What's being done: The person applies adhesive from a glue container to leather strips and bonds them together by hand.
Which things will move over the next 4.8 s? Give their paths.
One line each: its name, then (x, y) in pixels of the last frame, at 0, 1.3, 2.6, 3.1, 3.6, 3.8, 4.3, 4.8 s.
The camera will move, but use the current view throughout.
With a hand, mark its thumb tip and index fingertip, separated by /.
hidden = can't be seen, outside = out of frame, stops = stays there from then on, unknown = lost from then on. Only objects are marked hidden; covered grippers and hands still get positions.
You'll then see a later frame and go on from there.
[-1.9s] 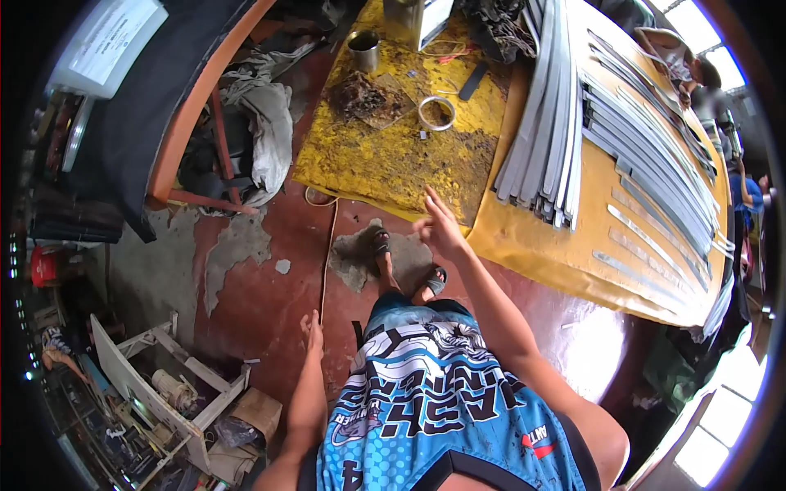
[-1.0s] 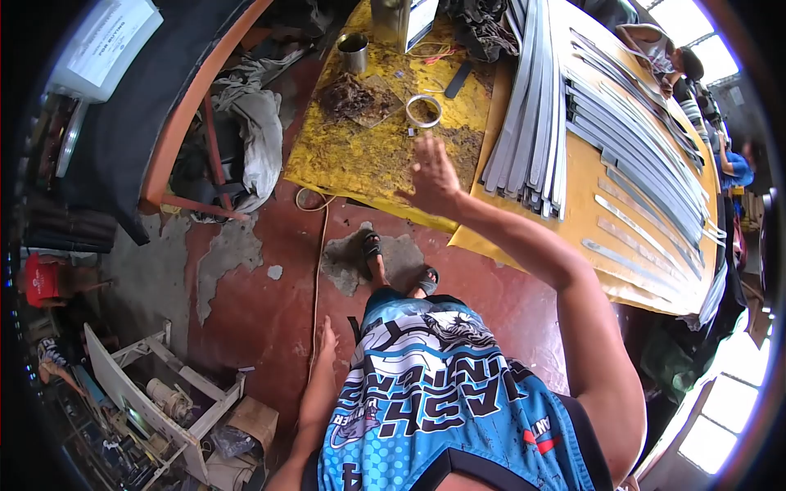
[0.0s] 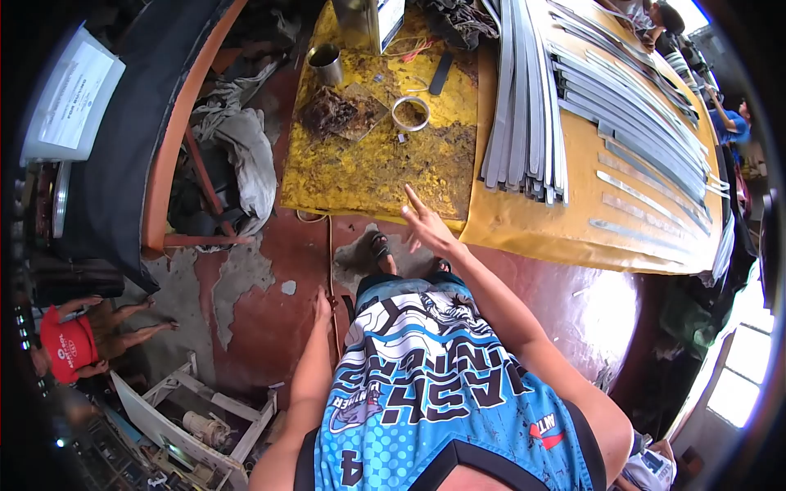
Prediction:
left hand: (320, 283)/(328, 289) (313, 289)/(322, 295) (307, 269)/(318, 275) (311, 263)/(320, 273) stops
right hand: (407, 201)/(407, 189) (377, 234)/(381, 201) (367, 218)/(374, 190) (342, 184)/(371, 173) (354, 236)/(356, 203) (351, 234)/(355, 203) (414, 183)/(378, 192) (370, 189)/(381, 183)

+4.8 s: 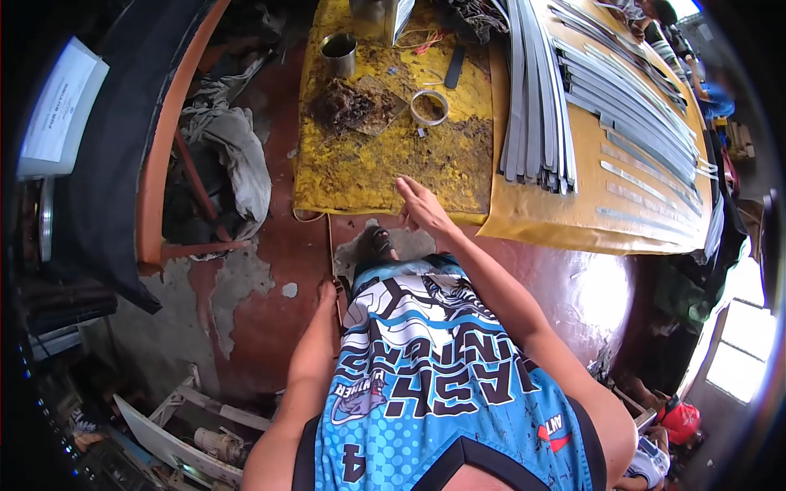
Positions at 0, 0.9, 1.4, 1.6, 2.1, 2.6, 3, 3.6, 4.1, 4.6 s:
left hand: (324, 269)/(336, 275) (324, 265)/(335, 270) (324, 263)/(333, 268) (316, 267)/(327, 275) (319, 273)/(335, 280) (314, 292)/(329, 295) (311, 280)/(325, 284) (314, 277)/(326, 282) (315, 284)/(330, 289) (313, 275)/(330, 280)
right hand: (399, 186)/(404, 179) (507, 178)/(462, 168) (437, 170)/(462, 139) (432, 182)/(457, 149) (395, 185)/(415, 145) (391, 208)/(407, 161) (472, 176)/(420, 168) (379, 184)/(392, 146) (382, 218)/(388, 175) (388, 214)/(398, 175)

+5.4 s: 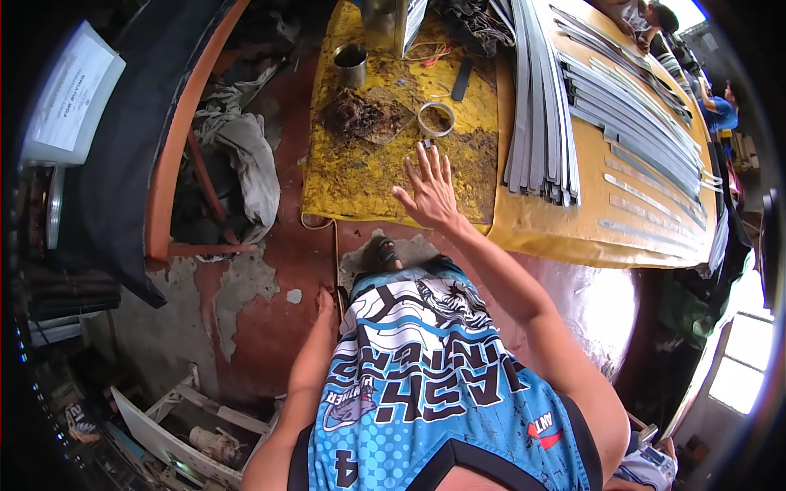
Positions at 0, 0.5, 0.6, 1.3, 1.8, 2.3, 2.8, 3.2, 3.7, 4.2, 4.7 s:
left hand: (325, 280)/(338, 288) (328, 281)/(338, 288) (325, 278)/(334, 284) (461, 220)/(463, 194) (568, 227)/(562, 242) (631, 299)/(635, 295) (648, 309)/(647, 307) (667, 294)/(662, 294) (679, 284)/(676, 285) (663, 274)/(657, 280) (690, 285)/(680, 261)
right hand: (399, 184)/(409, 163) (387, 223)/(393, 183) (388, 205)/(398, 167) (514, 197)/(436, 186) (610, 262)/(562, 230) (650, 311)/(640, 290) (653, 339)/(653, 313) (664, 326)/(666, 299) (681, 313)/(678, 287) (676, 290)/(669, 277) (672, 281)/(659, 260)

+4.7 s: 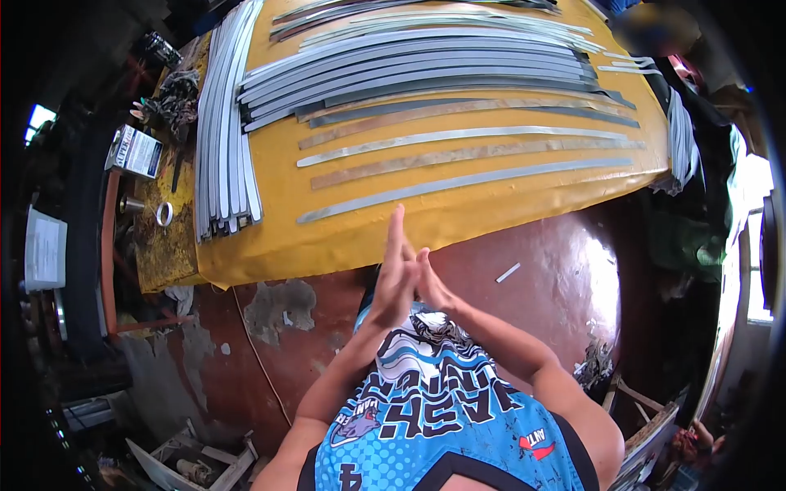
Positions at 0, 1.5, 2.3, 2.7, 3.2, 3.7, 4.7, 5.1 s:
long light gray leather strip: (481, 178) (481, 178) (481, 178) (481, 178) (465, 180) (492, 161) (527, 170) (509, 185)
left hand: (400, 256)/(399, 212) (312, 229)/(306, 207) (303, 231)/(289, 217) (302, 230)/(293, 221) (311, 242)/(285, 242) (361, 173)/(351, 162) (295, 135)/(294, 136) (391, 165)/(390, 168)
right hand: (418, 254)/(394, 227) (522, 175)/(521, 152) (425, 197)/(412, 174) (367, 208)/(353, 190) (365, 204)/(358, 199) (384, 175)/(372, 152) (638, 171)/(631, 171) (631, 161)/(627, 160)

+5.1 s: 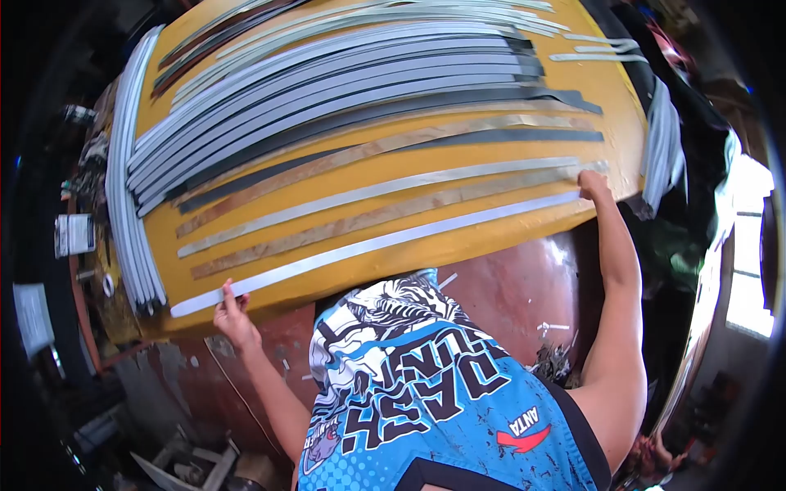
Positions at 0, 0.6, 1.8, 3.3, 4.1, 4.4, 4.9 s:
long light gray leather strip: (399, 238) (389, 238) (388, 243) (371, 236) stops
left hand: (224, 285)/(229, 280) (238, 285)/(246, 288) (193, 285)/(187, 274) (183, 282)/(179, 268) stops
right hand: (584, 189)/(579, 185) (256, 285)/(250, 268) (206, 290)/(203, 275) (207, 281)/(202, 270) stops

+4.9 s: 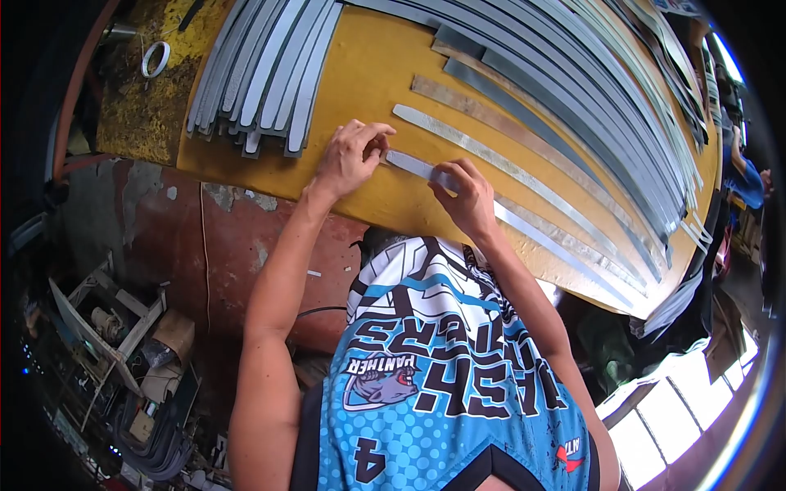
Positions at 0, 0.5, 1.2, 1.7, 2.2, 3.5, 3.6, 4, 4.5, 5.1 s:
long light gray leather strip: (526, 230) (525, 229) (525, 228) (525, 229) (529, 231) (549, 234) stops
left hand: (377, 149)/(391, 132) (377, 149)/(391, 132) (378, 150)/(391, 132) (388, 154)/(392, 133) (394, 156)/(393, 138) (403, 167)/(415, 157) (408, 170)/(416, 158) stops
right hand: (434, 186)/(437, 172) (435, 186)/(437, 172) (436, 185)/(437, 172) (435, 184)/(437, 172) (437, 185)/(440, 172) (505, 216)/(514, 206) stops

